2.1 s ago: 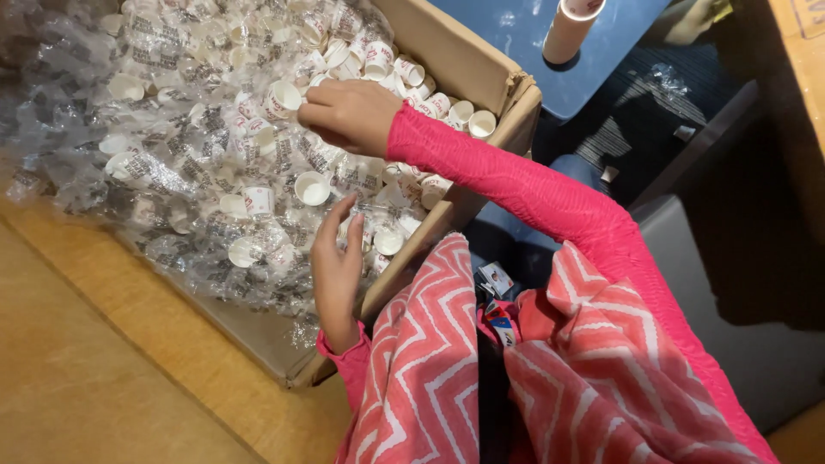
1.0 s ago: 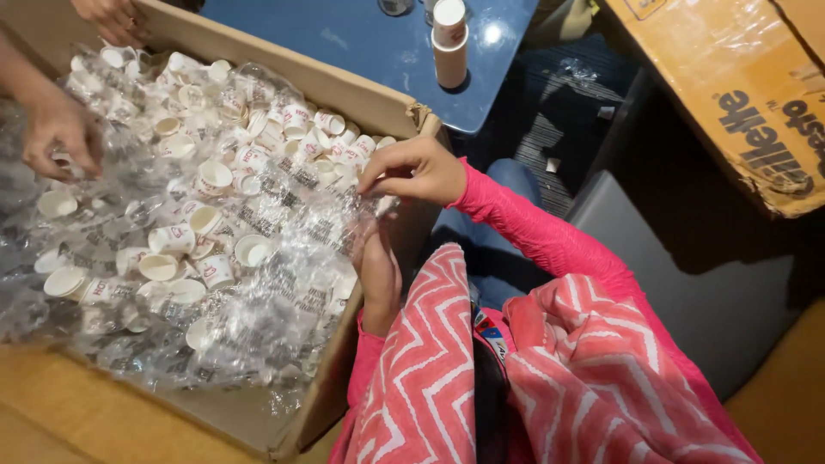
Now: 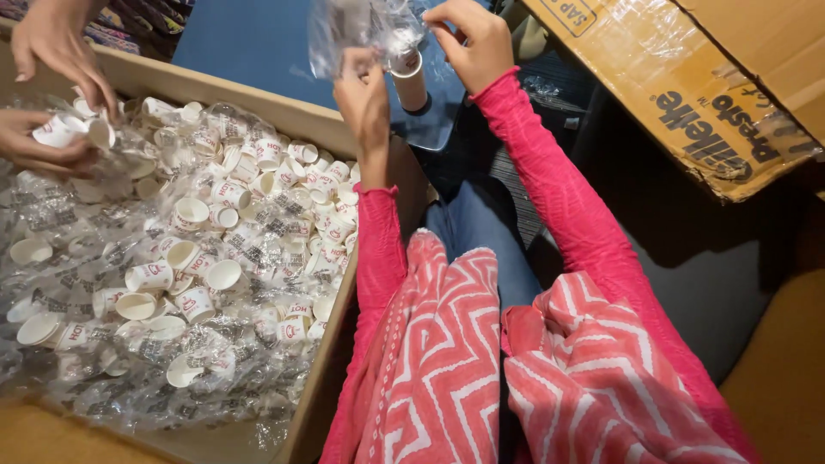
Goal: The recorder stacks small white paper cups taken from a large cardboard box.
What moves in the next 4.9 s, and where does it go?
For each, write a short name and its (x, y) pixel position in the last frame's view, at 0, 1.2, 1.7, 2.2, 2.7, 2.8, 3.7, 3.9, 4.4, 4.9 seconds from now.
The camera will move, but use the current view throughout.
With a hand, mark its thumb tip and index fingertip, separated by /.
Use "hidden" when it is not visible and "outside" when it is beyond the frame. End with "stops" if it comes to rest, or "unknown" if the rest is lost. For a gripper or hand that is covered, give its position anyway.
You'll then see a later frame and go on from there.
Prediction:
tall stack of white paper cups: (409, 80) (461, 74) (457, 64) (453, 52) (453, 59) (455, 52) (413, 50) (411, 45) (402, 51) (431, 62)
clear printed plastic sleeve: (361, 35) (464, 83) (458, 72) (452, 58) (453, 64) (455, 57) (413, 46) (411, 43) (402, 51) (429, 65)
left hand: (373, 54)/(372, 52) outside outside (449, 33)/outside (462, 27)/(458, 3) (456, 27)/(452, 1) (409, 45)/(390, 32) (409, 59)/(399, 41) (410, 82)/(400, 59) (391, 106)/(375, 64)
right hand: (435, 23)/(430, 14) (486, 7)/outside unknown

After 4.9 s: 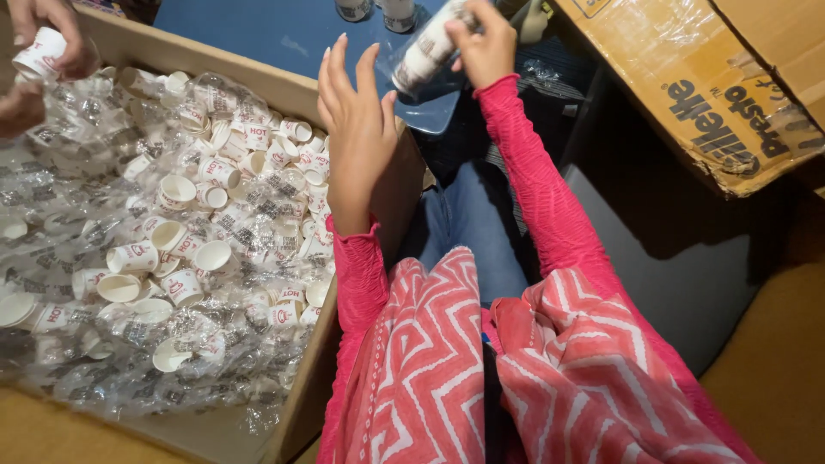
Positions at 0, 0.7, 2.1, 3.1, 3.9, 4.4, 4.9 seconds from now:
tall stack of white paper cups: (431, 49) (407, 62) (407, 30) stops
clear printed plastic sleeve: (428, 52) (410, 63) (407, 34) stops
left hand: (388, 95)/(373, 49) (402, 89)/(374, 33) (425, 94)/(406, 54) (430, 102)/(422, 83) (431, 100)/(425, 87) stops
right hand: (448, 29)/(457, 16) (451, 45)/(446, 47) (415, 72)/(423, 63) (428, 88)/(428, 83) stops

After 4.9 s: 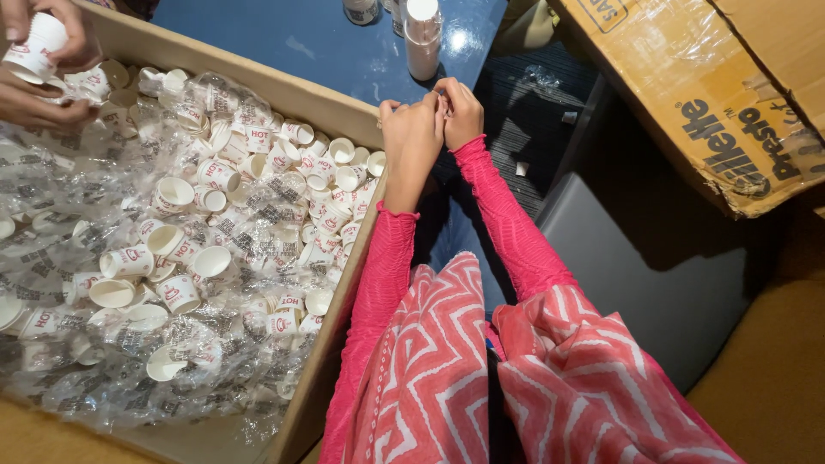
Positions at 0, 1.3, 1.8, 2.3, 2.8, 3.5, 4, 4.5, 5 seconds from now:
tall stack of white paper cups: (421, 39) (402, 35) (383, 30) outside stops
clear printed plastic sleeve: (421, 43) (402, 38) (383, 32) outside stops
short stack of white paper cups: hidden hidden hidden hidden hidden (246, 117) (225, 81) (244, 95) (241, 114)
left hand: (441, 106)/(437, 99) (445, 111)/(433, 106) (442, 112)/(428, 101) (443, 111)/(423, 93) (354, 60)/(352, 72) (282, 142)/(267, 131) (207, 91)/(208, 84) (229, 101)/(233, 85) (221, 127)/(212, 106)
right hand: (440, 95)/(440, 89) (423, 86)/(416, 65) (420, 81)/(402, 50) (416, 84)/(388, 58) (423, 80)/(397, 71) (262, 143)/(253, 124) (233, 109)/(233, 79) (248, 120)/(250, 84) (257, 136)/(241, 97)

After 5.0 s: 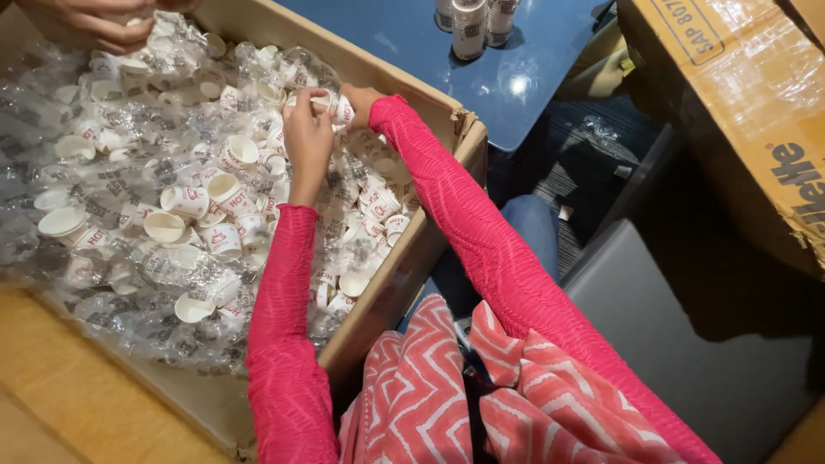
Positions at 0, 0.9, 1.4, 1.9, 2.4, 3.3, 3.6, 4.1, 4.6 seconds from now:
short stack of white paper cups: (340, 108) (323, 93) (320, 97) (325, 79) (329, 86) (319, 71) (322, 73) (314, 71) (310, 74)
small white paper cup: hidden hidden hidden hidden hidden (288, 39) (291, 58) (294, 60) hidden
left hand: (323, 115)/(322, 95) (297, 132)/(295, 124) (278, 89)/(271, 92) (327, 127)/(327, 122) (353, 114)/(350, 108) (275, 34)/(259, 7) (292, 59)/(279, 38) (302, 70)/(294, 76) (297, 62)/(281, 66)
right hand: (346, 131)/(341, 95) (322, 118)/(332, 79) (330, 127)/(320, 92) (332, 105)/(336, 69) (330, 109)/(337, 72) (318, 96)/(321, 59) (319, 99)/(323, 62) (315, 98)/(321, 61) (305, 95)/(297, 41)

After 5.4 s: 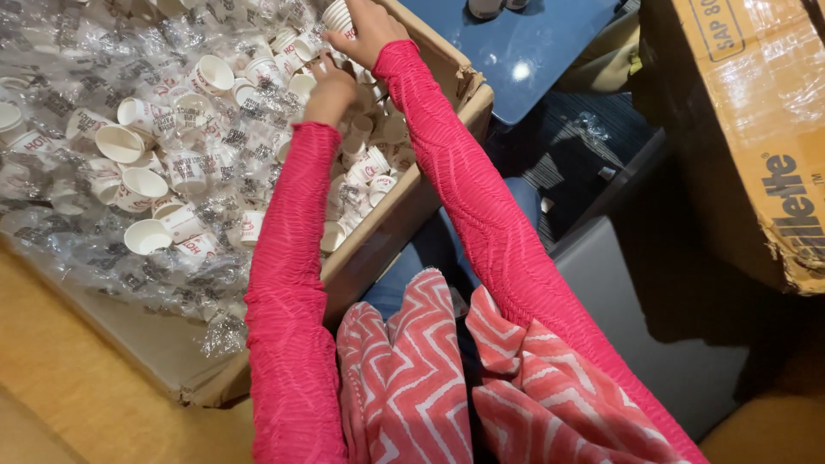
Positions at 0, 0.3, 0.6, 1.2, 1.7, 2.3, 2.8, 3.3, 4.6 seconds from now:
short stack of white paper cups: (340, 18) (335, 46) (333, 43) (343, 23) (351, 23) (316, 50) (276, 102) (272, 92) (294, 122)
small white paper cup: hidden (304, 55) (321, 30) hidden hidden hidden hidden hidden hidden
small white paper cup: hidden hidden hidden hidden hidden (298, 104) (248, 95) hidden hidden
left hand: (362, 96)/(326, 75) (299, 28)/(296, 35) (309, 2)/(300, 10) (361, 97)/(359, 86) (402, 121)/(392, 105) (295, 109)/(293, 85) (229, 87)/(227, 87) (240, 100)/(238, 98) (288, 132)/(270, 105)
right hand: (327, 38)/outside (327, 71)/(332, 21) (324, 72)/(324, 5) (329, 42)/outside (338, 46)/outside (310, 72)/(309, 21) (290, 129)/(264, 75) (278, 113)/(286, 92) (286, 126)/(292, 119)

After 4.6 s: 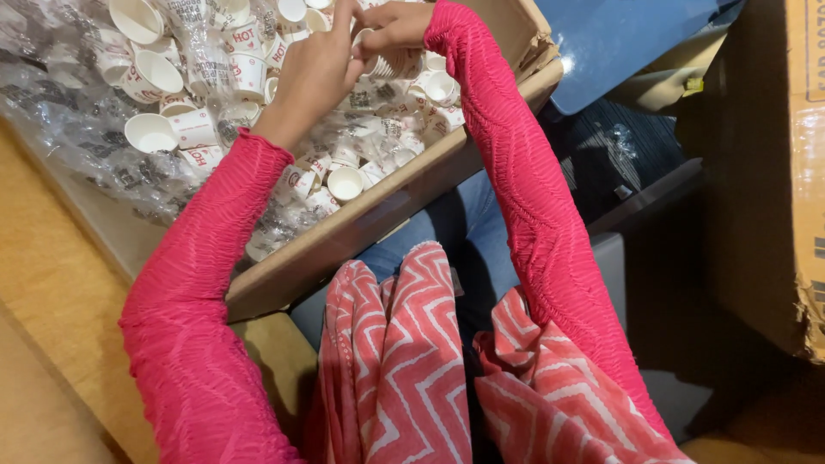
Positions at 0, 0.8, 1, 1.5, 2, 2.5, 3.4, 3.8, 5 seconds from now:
short stack of white paper cups: (366, 43) outside (395, 2) outside outside (405, 11) outside outside (382, 23)
left hand: (359, 51)/(349, 14) (383, 63)/(378, 46) (378, 27)/(372, 25) outside outside (387, 9)/(395, 10) outside outside outside/(383, 0)
right hand: (356, 44)/(359, 39) (387, 30)/(403, 13) (382, 19)/outside outside outside outside (375, 9)/outside (378, 13)/outside (376, 61)/outside

